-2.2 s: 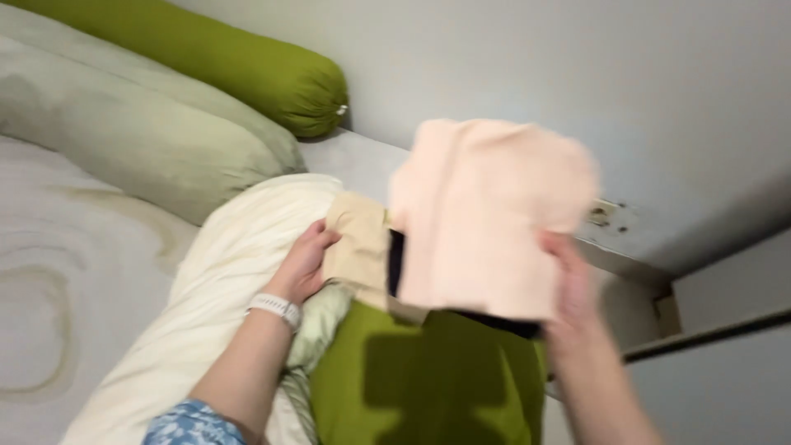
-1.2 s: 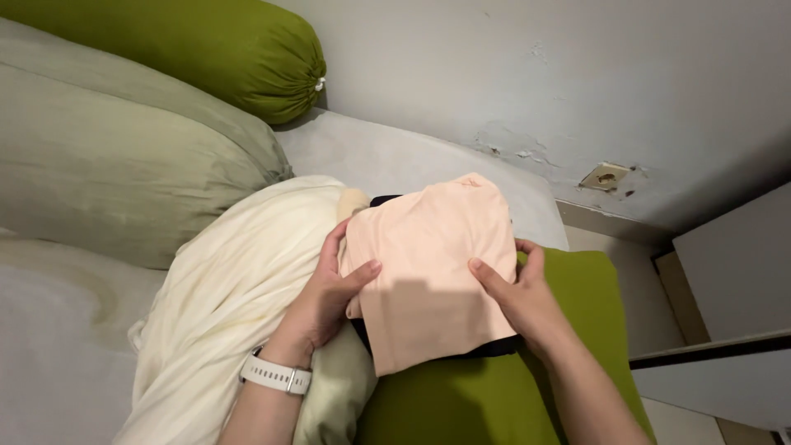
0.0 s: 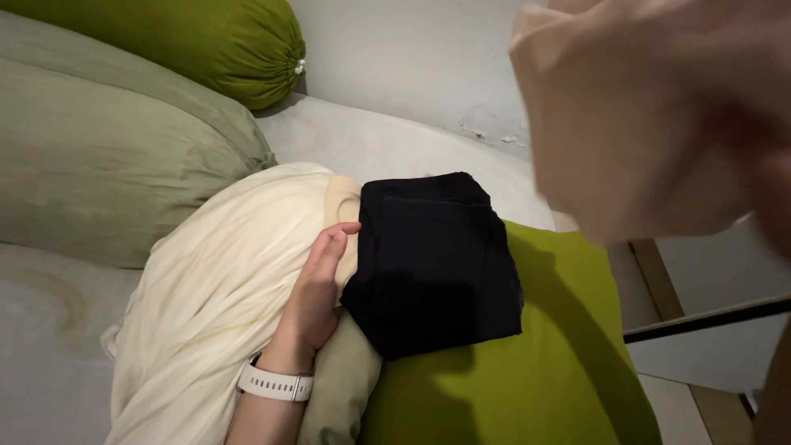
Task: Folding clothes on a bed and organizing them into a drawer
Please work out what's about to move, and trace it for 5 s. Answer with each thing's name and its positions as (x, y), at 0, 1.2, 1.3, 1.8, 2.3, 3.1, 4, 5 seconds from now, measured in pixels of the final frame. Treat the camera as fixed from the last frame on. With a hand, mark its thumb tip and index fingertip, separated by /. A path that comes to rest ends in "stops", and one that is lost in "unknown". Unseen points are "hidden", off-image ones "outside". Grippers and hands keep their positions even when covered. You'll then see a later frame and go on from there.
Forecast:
pale pink shorts: (643, 117) (427, 301) (428, 297) (475, 333) (504, 356) (458, 329) (481, 341) (502, 420)
left hand: (338, 236)/(362, 228) (342, 284)/(342, 261) (343, 295)/(352, 268) outside/(482, 397) outside outside/(405, 414) outside/(443, 393) (425, 443)/(412, 430)
right hand: (712, 166)/(691, 150) (466, 270)/(455, 229) (482, 298)/(471, 263) outside outside outside/(521, 401) (534, 405)/(526, 358) (567, 392)/(540, 391)

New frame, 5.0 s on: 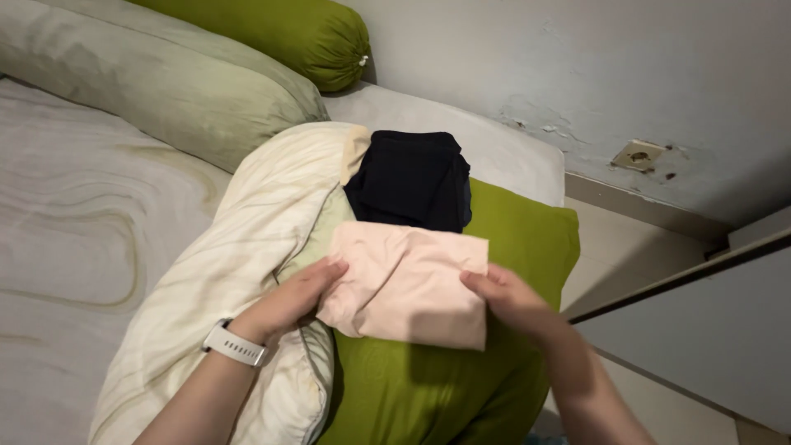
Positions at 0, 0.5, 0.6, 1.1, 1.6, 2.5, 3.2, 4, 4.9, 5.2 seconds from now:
pale pink shorts: (405, 284) (405, 304) (406, 302) (385, 304) (370, 304) (407, 321) (405, 333) stops
small black shorts: (408, 177) (408, 177) (408, 177) (408, 177) (408, 177) (408, 177) (408, 177) (364, 151) (482, 268) (482, 269)
cream and pale green pillow: (235, 278) (235, 278) (235, 278) (235, 293) (88, 283) (137, 312) stops
left hand: (341, 272)/(347, 279) (341, 299)/(345, 272) (322, 320)/(307, 265) (199, 291)/(160, 278) (137, 291)/(117, 271) (342, 264)/(333, 265) (397, 283)/(404, 266) (353, 164)/(358, 150) (443, 299)/(444, 237) (485, 350)/(458, 247)
right hand: (460, 278)/(452, 285) (463, 320)/(463, 310) (471, 315)/(477, 309) (460, 298)/(477, 284) (447, 310)/(464, 284) (477, 298)/(490, 289) (437, 306)/(444, 274) (451, 320)/(462, 285) (530, 295)/(496, 276) (498, 296)/(485, 278)

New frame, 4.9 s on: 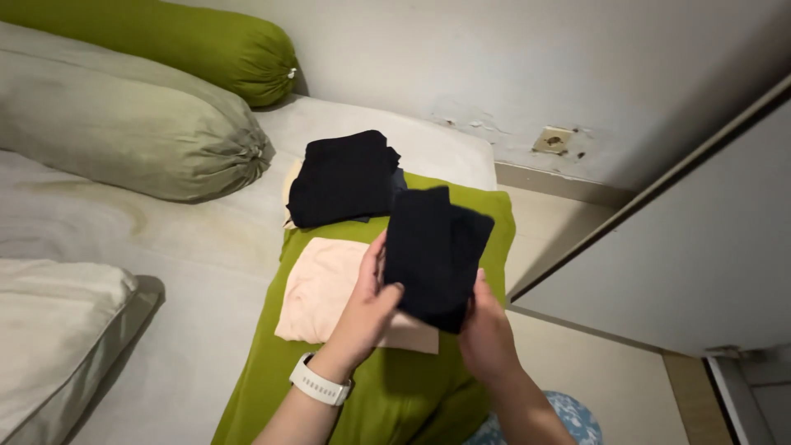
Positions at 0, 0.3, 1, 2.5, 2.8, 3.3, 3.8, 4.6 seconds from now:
small black shorts: (433, 257) (433, 259) (308, 257) (347, 301) (346, 308) (353, 304) (423, 277) (414, 287)
left hand: (396, 289)/(390, 231) (442, 331)/(404, 238) (291, 270)/(323, 246) (262, 260)/(259, 259) (292, 279)/(282, 276) (266, 302)/(263, 285) (423, 295)/(414, 237) (391, 286)/(360, 243)
right hand: (477, 274)/(445, 262) (448, 278)/(435, 265) (383, 253)/(396, 225) (423, 262)/(426, 252) (391, 278)/(400, 251) (320, 355)/(342, 287) (414, 319)/(408, 291) (474, 303)/(478, 300)

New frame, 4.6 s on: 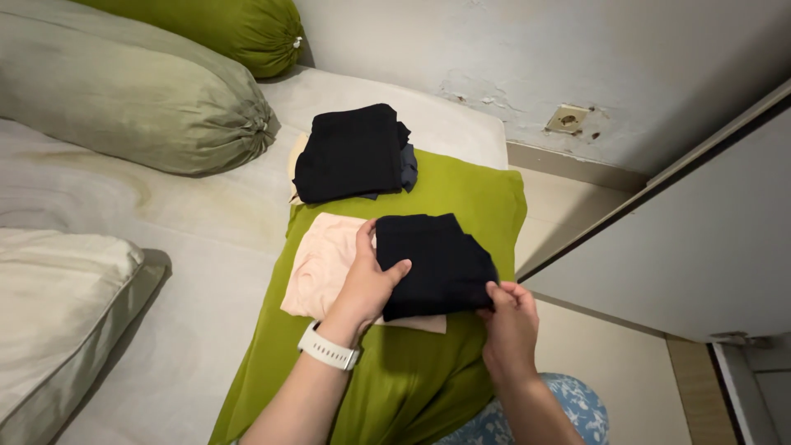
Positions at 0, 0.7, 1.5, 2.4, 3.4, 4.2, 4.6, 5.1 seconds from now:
small black shorts: (433, 265) (391, 263) stops
larger black shorts: (351, 153) (351, 153) (349, 145) (445, 181) (361, 263) (341, 312) (348, 320) (350, 324)
left hand: (409, 263)/(377, 218) (361, 256)/(346, 211) (404, 277)/(394, 232) (398, 275)/(393, 232) (315, 291)/(298, 242) (270, 383)/(270, 390) (268, 376)/(272, 377) (268, 359)/(311, 328)
right hand: (491, 284)/(494, 281) (426, 262)/(439, 238) (389, 150)/(412, 137) (504, 177)/(510, 164) (433, 331)/(390, 303) (393, 286)/(397, 240) (392, 431)/(367, 427) (398, 335)/(388, 295)

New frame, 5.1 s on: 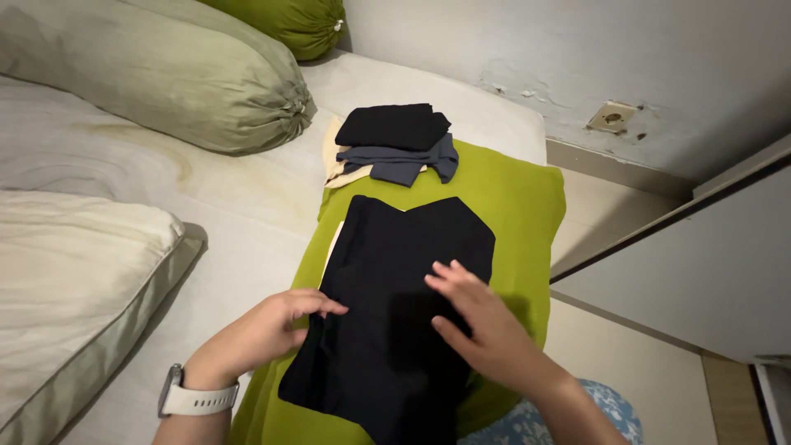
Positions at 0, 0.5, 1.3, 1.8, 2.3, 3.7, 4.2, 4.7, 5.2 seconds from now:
larger black shorts: (393, 311) (391, 313) (462, 307) (518, 356) (606, 343) (537, 253) (419, 243) (416, 266) (424, 269)
left hand: (304, 339)/(348, 312) (300, 337)/(334, 309) (500, 376)/(547, 366) (434, 317)/(465, 255) (386, 248)/(356, 205) (404, 213)/(432, 180) (325, 311)/(342, 291) (334, 341)/(344, 308) (387, 268)/(399, 249)
right hand: (435, 326)/(427, 286) (458, 399)/(412, 355) (496, 368)/(508, 304) (562, 375)/(537, 315) (689, 369)/(663, 296) (643, 252)/(596, 191) (516, 320)/(501, 302) (505, 355)/(495, 335) (469, 277)/(467, 264)

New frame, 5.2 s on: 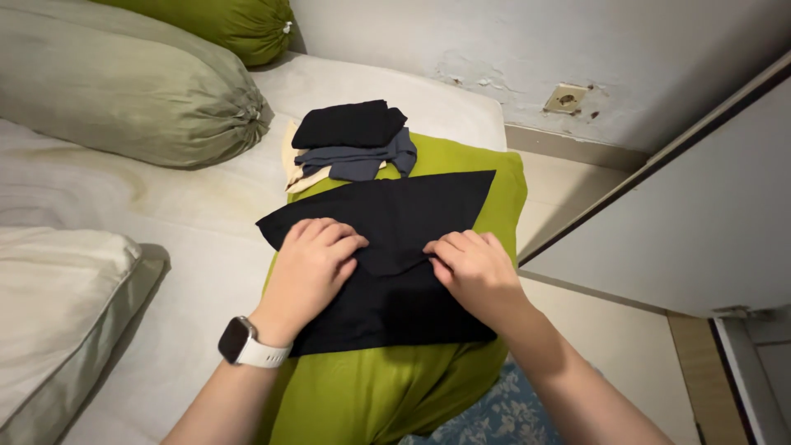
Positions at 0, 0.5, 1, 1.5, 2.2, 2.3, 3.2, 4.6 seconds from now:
pale pink shorts: (313, 261) (313, 261) (313, 261) (313, 261) (313, 261) (313, 261) (313, 261) (24, 251)
small black shorts: (355, 246) (355, 246) (355, 246) (355, 246) (355, 246) (355, 246) (370, 252) (129, 227)
larger black shorts: (389, 262) (384, 275) (382, 276) (379, 269) (448, 270) (454, 277) (450, 272) (426, 232)
left hand: (353, 266)/(362, 245) (268, 281)/(281, 241) (284, 254)/(290, 241) (294, 232)/(290, 200) (468, 240)/(456, 212) (472, 247)/(470, 222) (351, 238)/(311, 202) (98, 265)/(90, 211)
right hand: (434, 266)/(430, 253) (425, 343)/(418, 331) (382, 342)/(367, 301) (380, 347)/(364, 307) (505, 248)/(452, 240) (506, 249)/(462, 243) (481, 275)/(466, 278) (451, 213)/(425, 182)

